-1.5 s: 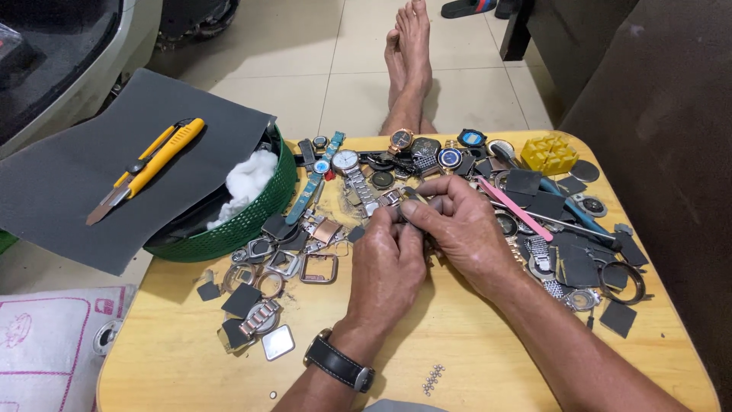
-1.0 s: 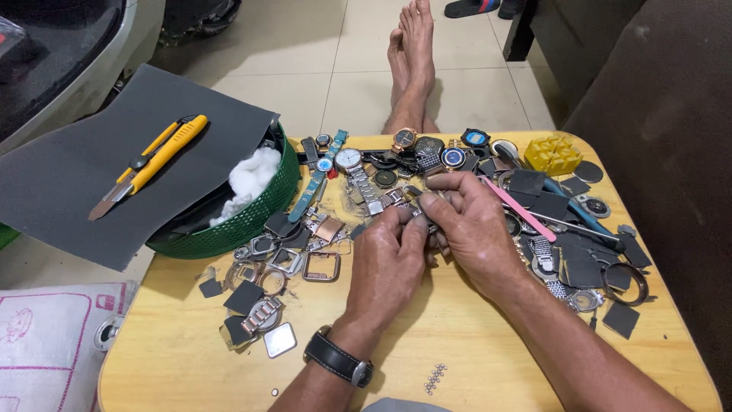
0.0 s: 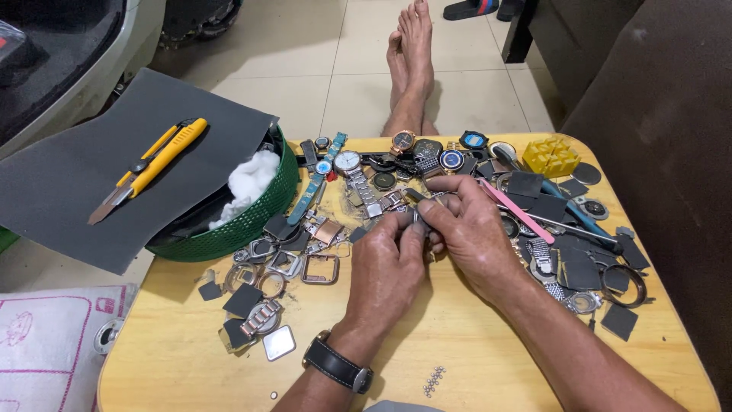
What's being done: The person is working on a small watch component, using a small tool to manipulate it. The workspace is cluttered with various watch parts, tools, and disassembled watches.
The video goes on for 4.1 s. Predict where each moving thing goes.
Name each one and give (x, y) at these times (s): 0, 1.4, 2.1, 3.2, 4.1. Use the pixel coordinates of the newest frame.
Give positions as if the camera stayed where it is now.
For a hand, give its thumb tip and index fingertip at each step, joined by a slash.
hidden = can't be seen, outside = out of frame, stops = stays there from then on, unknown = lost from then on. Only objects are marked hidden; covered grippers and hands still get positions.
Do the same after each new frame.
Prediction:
small dark sandpaper piece: (416, 199) (415, 199) (414, 201) (419, 225) (419, 223)
right hand: (421, 202)/(428, 185) (419, 200)/(421, 189) (418, 207)/(419, 191) stops

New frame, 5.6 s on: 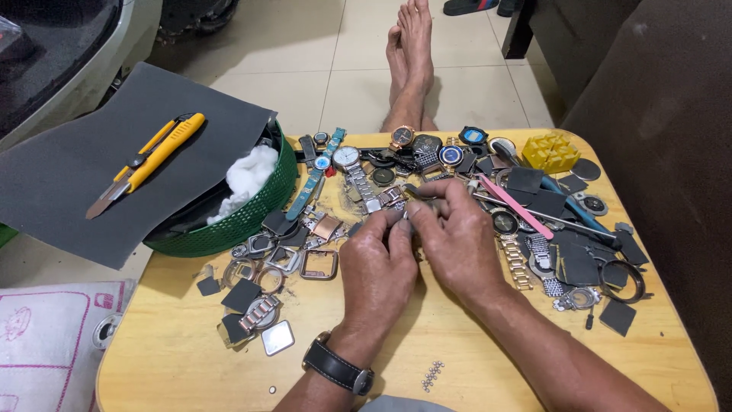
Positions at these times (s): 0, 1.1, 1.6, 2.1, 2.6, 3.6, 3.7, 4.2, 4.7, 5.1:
small dark sandpaper piece: (412, 197) (416, 218) (414, 206) (413, 199) (417, 217) (414, 218) (415, 218) (412, 223) (414, 223) (421, 220)
left hand: (401, 226)/(410, 218) (401, 225)/(413, 212) (403, 223)/(411, 215) (411, 229)/(419, 216) (406, 228)/(416, 212) (396, 222)/(410, 206) (391, 221)/(408, 208) (388, 218)/(404, 212) (381, 212)/(398, 212) (382, 215)/(400, 214)
right hand: (417, 205)/(418, 192) (423, 206)/(418, 197) (420, 199)/(418, 192) (424, 198)/(422, 193) (420, 204)/(417, 193) (412, 203)/(405, 194) (412, 205)/(404, 192) (411, 212)/(400, 196) (412, 212)/(404, 197) (413, 208)/(409, 198)

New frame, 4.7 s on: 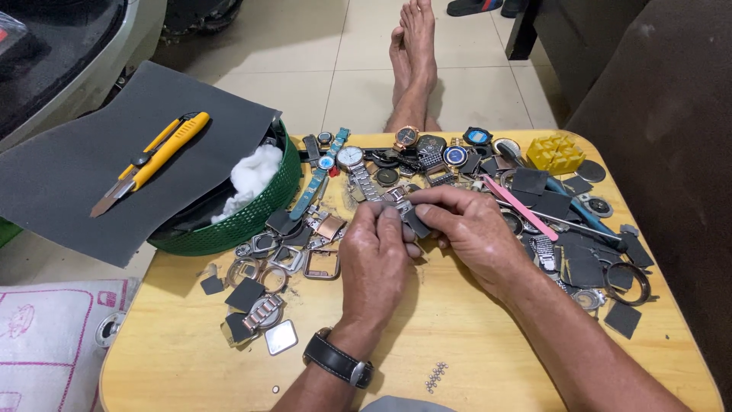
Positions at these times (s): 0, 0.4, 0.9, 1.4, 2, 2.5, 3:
left hand: (385, 210)/(402, 210) (385, 213)/(404, 213) (389, 213)/(407, 213) (388, 214)/(406, 215) (392, 213)/(406, 214) (401, 215)/(412, 215) (400, 222)/(412, 209)

